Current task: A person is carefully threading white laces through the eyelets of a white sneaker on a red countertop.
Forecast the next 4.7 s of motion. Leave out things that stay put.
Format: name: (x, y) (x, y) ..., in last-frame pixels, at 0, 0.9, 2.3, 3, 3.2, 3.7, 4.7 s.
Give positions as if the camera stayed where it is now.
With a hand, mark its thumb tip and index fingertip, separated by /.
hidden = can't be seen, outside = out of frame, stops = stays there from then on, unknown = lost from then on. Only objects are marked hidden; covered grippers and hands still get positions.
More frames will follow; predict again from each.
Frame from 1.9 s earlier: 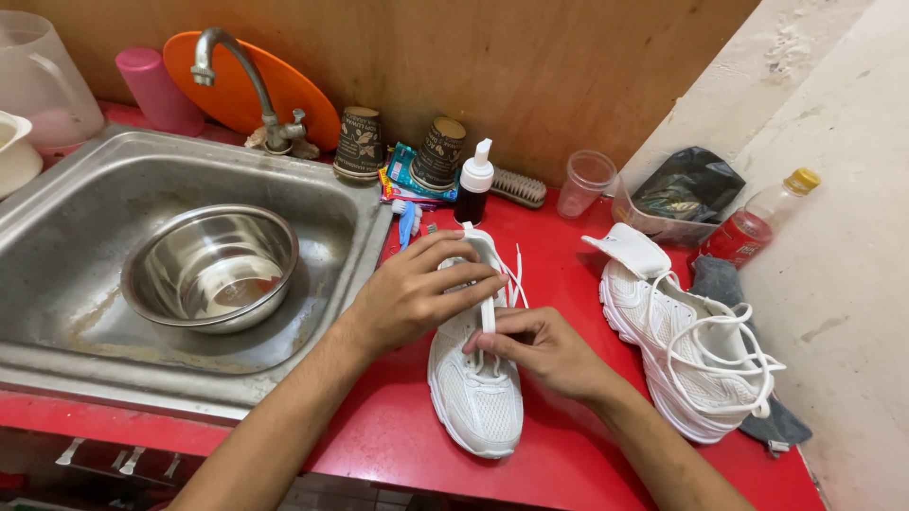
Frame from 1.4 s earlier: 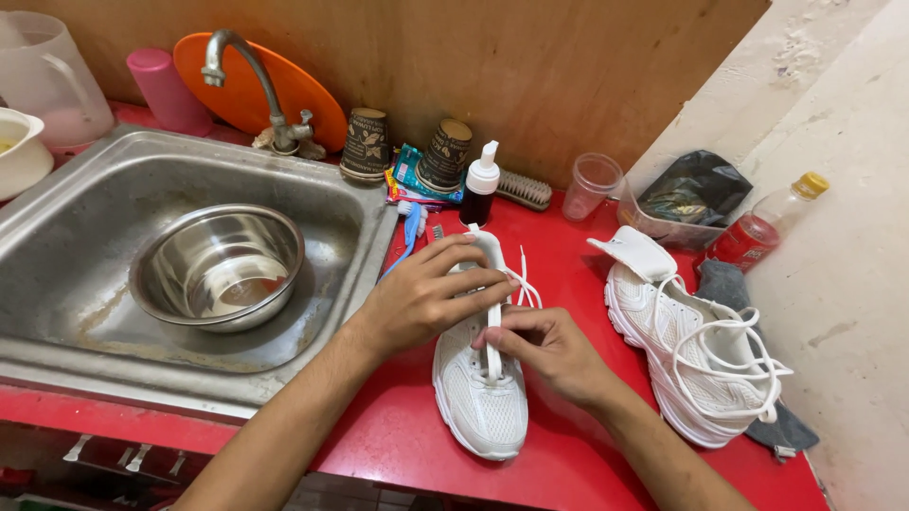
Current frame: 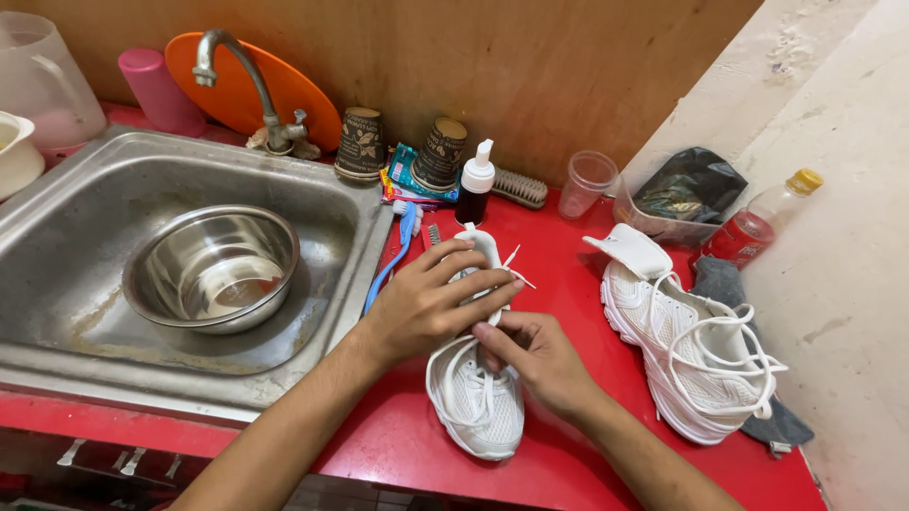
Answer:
white shoelace: (462, 349) (479, 356) (480, 367) (479, 359) (480, 357) (487, 339) (468, 424)
left hand: (503, 310)/(517, 285) (503, 297)/(514, 289) (459, 252)/(495, 250) (472, 254)/(482, 235) (471, 251)/(480, 233) (450, 234)/(464, 221) (389, 192)/(421, 176)
right hand: (478, 327)/(482, 361) (476, 339)/(472, 368) (466, 388)/(456, 405) (466, 379)/(454, 398) (466, 377)/(454, 395) (482, 346)/(452, 369) (600, 250)/(550, 278)

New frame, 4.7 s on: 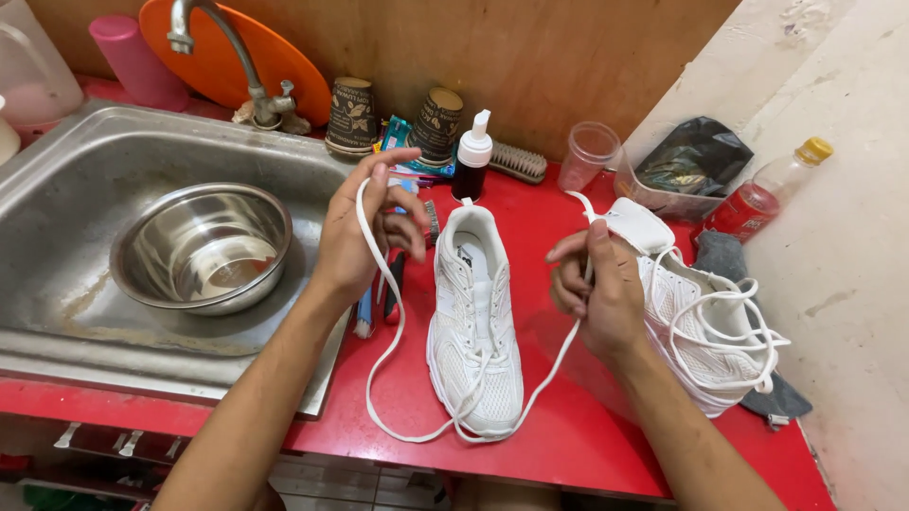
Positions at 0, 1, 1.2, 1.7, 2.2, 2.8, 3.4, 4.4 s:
white shoelace: (466, 405) (474, 353) (472, 354) (472, 356) (463, 355) (463, 356) (465, 353) (481, 350)
left hand: (379, 168)/(413, 150) (452, 277)/(475, 276) (459, 285)/(468, 279) (462, 287)/(463, 280) (463, 286)/(462, 279) (460, 286)/(461, 282) (460, 285)/(461, 282) (454, 264)/(476, 264)
right hand: (601, 226)/(549, 256) (491, 368)/(487, 350) (489, 366)/(487, 349) (486, 372)/(480, 358) (475, 364)/(477, 355) (478, 366)/(481, 359) (495, 371)/(499, 365) (568, 240)/(566, 231)

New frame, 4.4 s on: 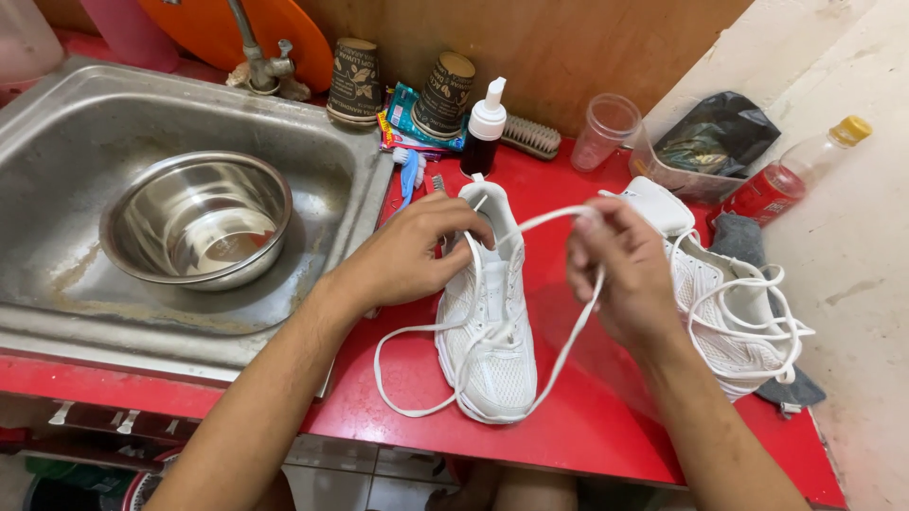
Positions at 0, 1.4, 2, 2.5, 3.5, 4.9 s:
white shoelace: (491, 335) (493, 338) (500, 343) (503, 314) (508, 308) (466, 291)
left hand: (466, 244)/(488, 245) (451, 229)/(479, 232) (477, 280)/(490, 270) (491, 333)/(493, 317) (498, 339)/(493, 324) (487, 249)/(504, 286)
right hand: (586, 221)/(584, 211) (634, 256)/(642, 248) (508, 390)/(507, 344) (513, 319)/(507, 302) (515, 318)/(511, 300) (483, 348)/(494, 343)

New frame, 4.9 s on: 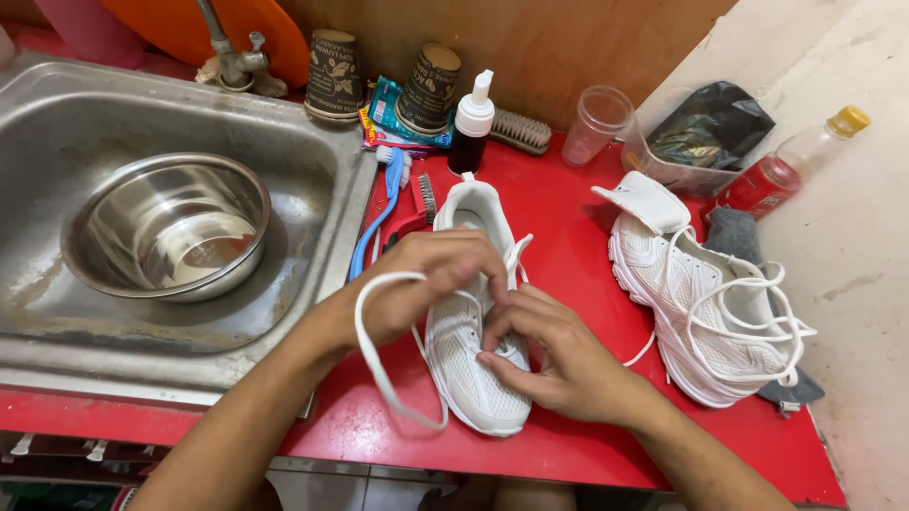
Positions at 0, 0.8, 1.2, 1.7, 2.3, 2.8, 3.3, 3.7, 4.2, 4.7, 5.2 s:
white shoelace: (457, 301) (447, 320) (478, 337) (463, 338) (486, 345) (486, 347) (484, 351) (447, 323) (474, 333) (479, 337) (487, 362)
left hand: (479, 260)/(497, 296) (468, 320)/(479, 307) (473, 340)/(481, 302) (468, 345)/(476, 306) (470, 330)/(471, 305) (468, 329)/(469, 308) (468, 330)/(469, 310) (467, 346)/(472, 326) (459, 376)/(481, 325) (458, 369)/(466, 326) (480, 310)/(490, 270)
right hand: (477, 359)/(489, 354) (486, 359)/(488, 355) (496, 346)/(495, 347) (477, 358)/(481, 354) (511, 361)/(505, 344) (522, 349)/(524, 347) (512, 366)/(513, 358) (470, 365)/(475, 362) (493, 355)/(491, 355) (524, 359)/(525, 358) (506, 322)/(486, 292)

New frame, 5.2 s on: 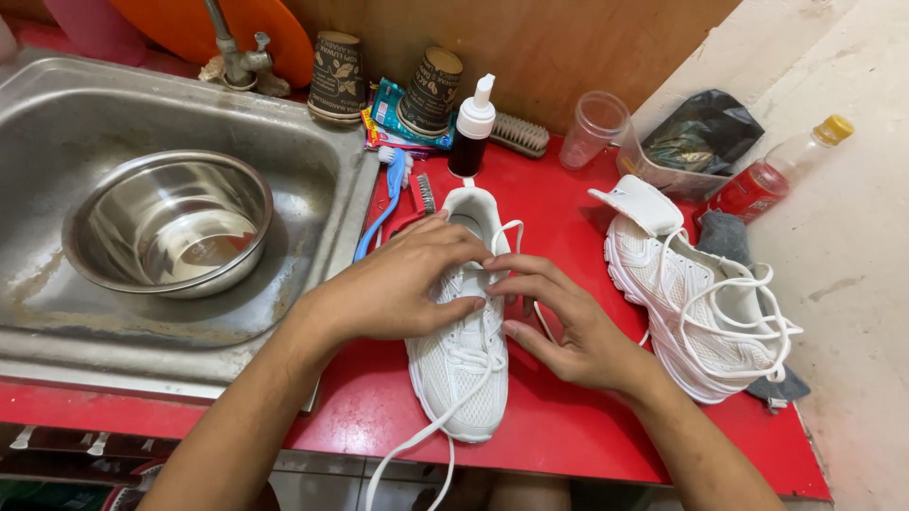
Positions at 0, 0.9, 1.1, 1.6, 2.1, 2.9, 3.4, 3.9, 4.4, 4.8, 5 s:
white sneaker: (462, 326) (459, 314) (461, 315) (463, 320) (469, 317) (484, 318) stops
white shoelace: (486, 359) (480, 349) (483, 346) (483, 334) (503, 333) (519, 296) (513, 297) (520, 301) (510, 323) stops
left hand: (478, 308)/(489, 270) (427, 183)/(447, 170) (482, 253)/(492, 231) (477, 325)/(465, 326) (497, 351)/(488, 341) (510, 290)/(525, 274) (508, 291)/(524, 272) (517, 296)/(529, 254) (507, 357)/(531, 325) (504, 354)/(519, 336) (504, 358)/(505, 338)
right hand: (504, 320)/(486, 291) (481, 329)/(485, 323) (479, 329)/(486, 327) (487, 344)/(492, 344) (502, 315)/(508, 310) (496, 301)/(499, 301) (483, 335)/(470, 328) (494, 347)/(481, 347) (501, 337)/(471, 309) (494, 333)/(475, 331) (493, 333)/(493, 355)

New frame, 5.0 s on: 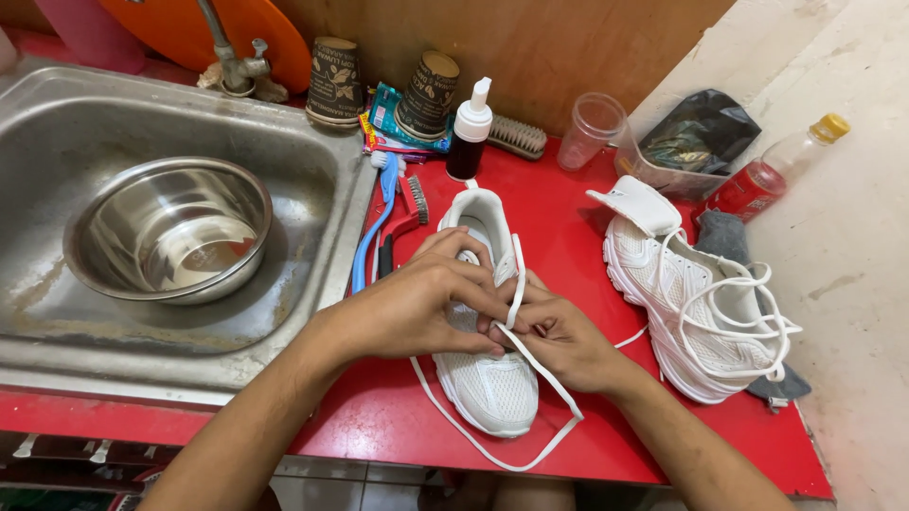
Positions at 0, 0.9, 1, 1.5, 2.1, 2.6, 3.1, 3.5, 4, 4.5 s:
white shoelace: (506, 328) (512, 300) (511, 302) (502, 305) (496, 294) (527, 265) (520, 267) (521, 284) (526, 285) (515, 282)
left hand: (502, 360)/(504, 339) (507, 303)/(520, 307) (506, 305)/(519, 308) (504, 301)/(519, 302) (499, 273)/(510, 273) (553, 225)/(560, 221) (529, 220)/(536, 212) (510, 257)/(495, 248) (536, 301)/(515, 308) (528, 275)/(532, 279)
right hand: (492, 335)/(492, 357) (485, 341)/(481, 346) (482, 338)/(472, 334) (489, 342)/(470, 336) (477, 355)/(466, 346) (488, 334)/(469, 347) (491, 324)/(475, 339) (498, 316)/(481, 336) (498, 314)/(486, 331) (502, 320)/(471, 329)

